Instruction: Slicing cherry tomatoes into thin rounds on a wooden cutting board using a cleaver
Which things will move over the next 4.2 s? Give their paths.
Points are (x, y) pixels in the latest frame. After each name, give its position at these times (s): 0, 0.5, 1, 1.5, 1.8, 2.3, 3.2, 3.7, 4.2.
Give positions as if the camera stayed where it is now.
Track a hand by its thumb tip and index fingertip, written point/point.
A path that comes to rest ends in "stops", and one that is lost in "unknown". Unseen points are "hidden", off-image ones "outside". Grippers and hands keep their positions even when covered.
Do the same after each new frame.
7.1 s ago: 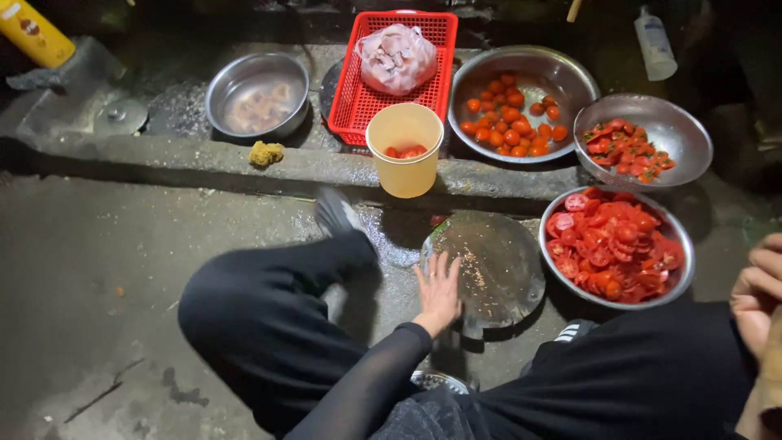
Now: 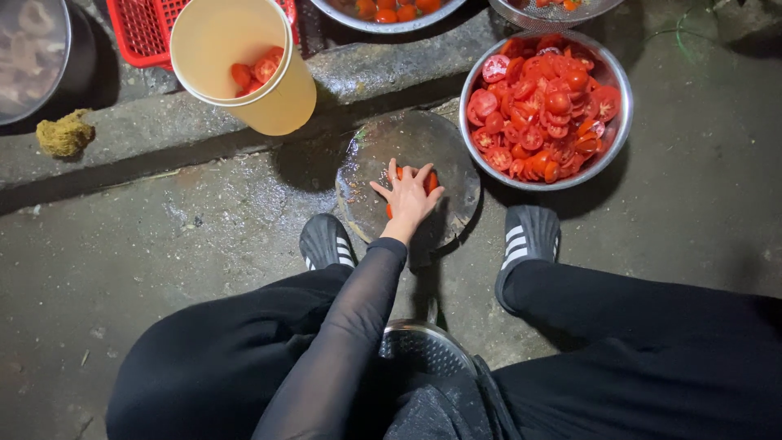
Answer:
cleaver with wooden handle: hidden hidden (751, 86) (493, 161) (470, 188) (444, 184) (447, 180) (462, 186) (456, 188)
small red tomato: (402, 174) hidden hidden hidden hidden hidden (404, 170) (419, 162) (420, 162)
left hand: (435, 192)/(431, 170) (426, 194)/(418, 172) (424, 195)/(415, 180) (428, 191)/(422, 177) (427, 195)/(422, 177) (426, 196)/(422, 176) (403, 177)/(396, 165) (420, 169)/(407, 164) (425, 167)/(411, 162)

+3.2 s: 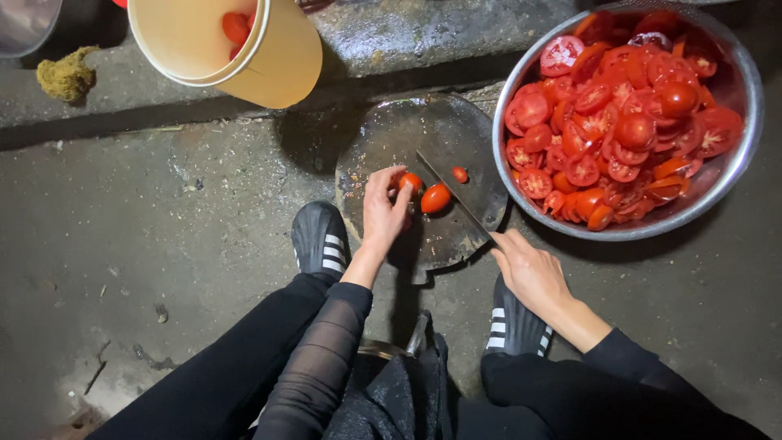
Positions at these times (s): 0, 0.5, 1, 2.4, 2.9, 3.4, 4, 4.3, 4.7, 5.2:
cleaver with wooden handle: (459, 202) (477, 212) (468, 216) (483, 204) (478, 202) (476, 203) (468, 205) (457, 184) (468, 195) (464, 200)
small red tomato: (408, 183) (426, 178) (425, 180) (408, 178) (410, 183) (410, 183) hidden hidden hidden (395, 162)
small red tomato: hidden hidden hidden (410, 221) (394, 217) (409, 156) (422, 165) (427, 168) (408, 159) (405, 193)
left hand: (409, 187)/(403, 170) (430, 183)/(416, 172) (435, 183)/(420, 173) (408, 184)/(395, 163) (408, 227)/(384, 198) (416, 171)/(401, 137) (433, 183)/(418, 159) (437, 182)/(425, 160) (418, 164)/(394, 153) (379, 155)/(378, 155)
right hand: (494, 253)/(490, 239) (503, 266)/(503, 252) (513, 269)/(505, 253) (505, 256)/(506, 248) (501, 254)/(501, 242) (502, 256)/(499, 242) (510, 256)/(505, 239) (495, 230)/(488, 219) (498, 246)/(496, 234) (495, 253)/(492, 240)

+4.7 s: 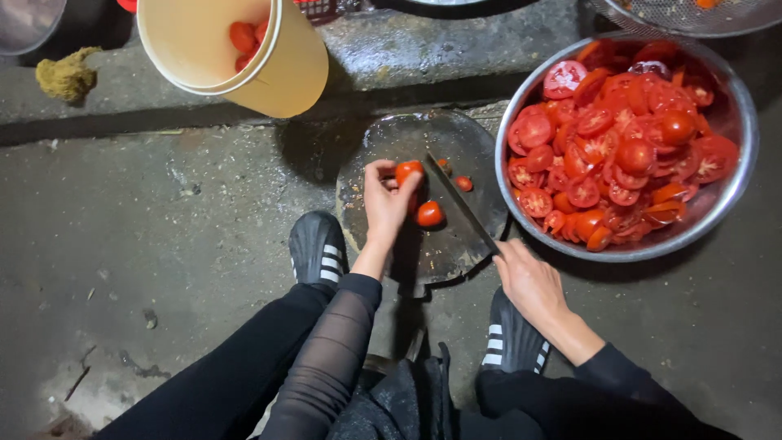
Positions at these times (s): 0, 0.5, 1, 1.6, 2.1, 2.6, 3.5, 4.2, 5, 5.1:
cleaver with wooden handle: (466, 209) (461, 214) (471, 212) (469, 217) (480, 225) (486, 234) (711, 151) (550, 193) (455, 218) (451, 212)
small red tomato: hidden (394, 173) (412, 178) (417, 183) (407, 178) (398, 174) (398, 174) (398, 174) (412, 183) (411, 183)
small red tomato: (408, 172) (398, 203) stops
tomato stem end piece: (464, 183) (464, 183) (464, 183) (464, 183) (464, 183) (464, 183) (689, 28) hidden hidden hidden
left hand: (416, 177)/(393, 165) (378, 165)/(377, 165) (422, 187)/(406, 161) (430, 192)/(412, 171) (436, 191)/(438, 151) (455, 199)/(460, 160) (448, 199)/(444, 190) (402, 152)/(399, 133) (410, 199)/(412, 181) (409, 199)/(412, 181)
right hand: (494, 261)/(491, 249) (491, 268)/(488, 254) (500, 266)/(496, 253) (509, 272)/(502, 251) (522, 283)/(515, 262) (521, 290)/(519, 269) (694, 219)/(688, 197) (575, 277)/(580, 252) (505, 276)/(494, 255) (497, 267)/(486, 248)

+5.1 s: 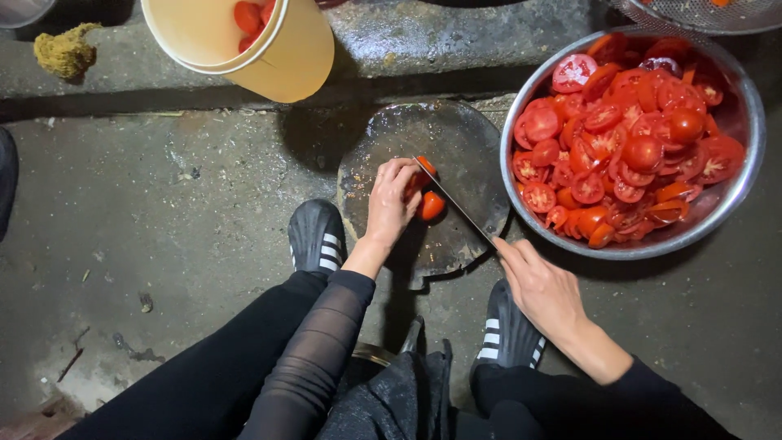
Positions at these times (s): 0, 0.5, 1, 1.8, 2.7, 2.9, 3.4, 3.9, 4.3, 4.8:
cleaver with wooden handle: (458, 205) (424, 171) (410, 159) (404, 153) (419, 166) (440, 202) (404, 158) (451, 194) (451, 204) (451, 208)
left hand: (416, 191)/(419, 173) (418, 190)/(415, 174) (418, 192)/(418, 175) (416, 190)/(409, 177) (416, 189)/(406, 179) (414, 188)/(403, 178) (417, 192)/(410, 180) (405, 204)/(394, 185) (415, 197)/(394, 189) (436, 219)/(406, 192)
right hand: (503, 262)/(492, 243) (466, 223)/(457, 206) (451, 206)/(443, 192) (443, 201)/(442, 190) (458, 215)/(458, 205) (485, 244)/(483, 234) (441, 203)/(444, 193) (481, 247)/(485, 237) (488, 270)/(489, 262) (486, 268)/(483, 258)

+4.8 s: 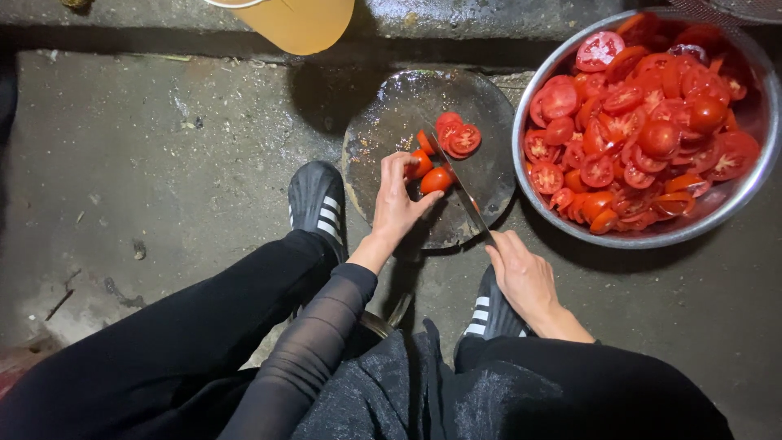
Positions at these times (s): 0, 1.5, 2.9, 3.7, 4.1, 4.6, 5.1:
cleaver with wooden handle: (459, 186) (426, 146) (436, 180) (448, 201) (409, 155) (486, 141) (486, 156)
small red tomato: (436, 181) (436, 184) (436, 183) (437, 179) (434, 180) (445, 181) (456, 179)
small red tomato: (428, 142) (428, 142) (428, 142) (428, 142) (428, 142) (428, 142) (454, 128)
small red tomato: (419, 164) (422, 164) (426, 160) (424, 159) (423, 158) (432, 158) (444, 166)
left hand: (442, 196)/(415, 165) (437, 200)/(423, 168) (436, 202)/(415, 175) (431, 201)/(409, 176) (432, 203)/(413, 176) (445, 220)/(416, 139) (450, 202)/(430, 112)
right hand: (488, 249)/(486, 239) (462, 204)/(468, 197) (471, 231)/(477, 232) (484, 249)/(492, 250) (444, 202)/(450, 194) (498, 204)/(504, 195) (492, 217)/(506, 201)

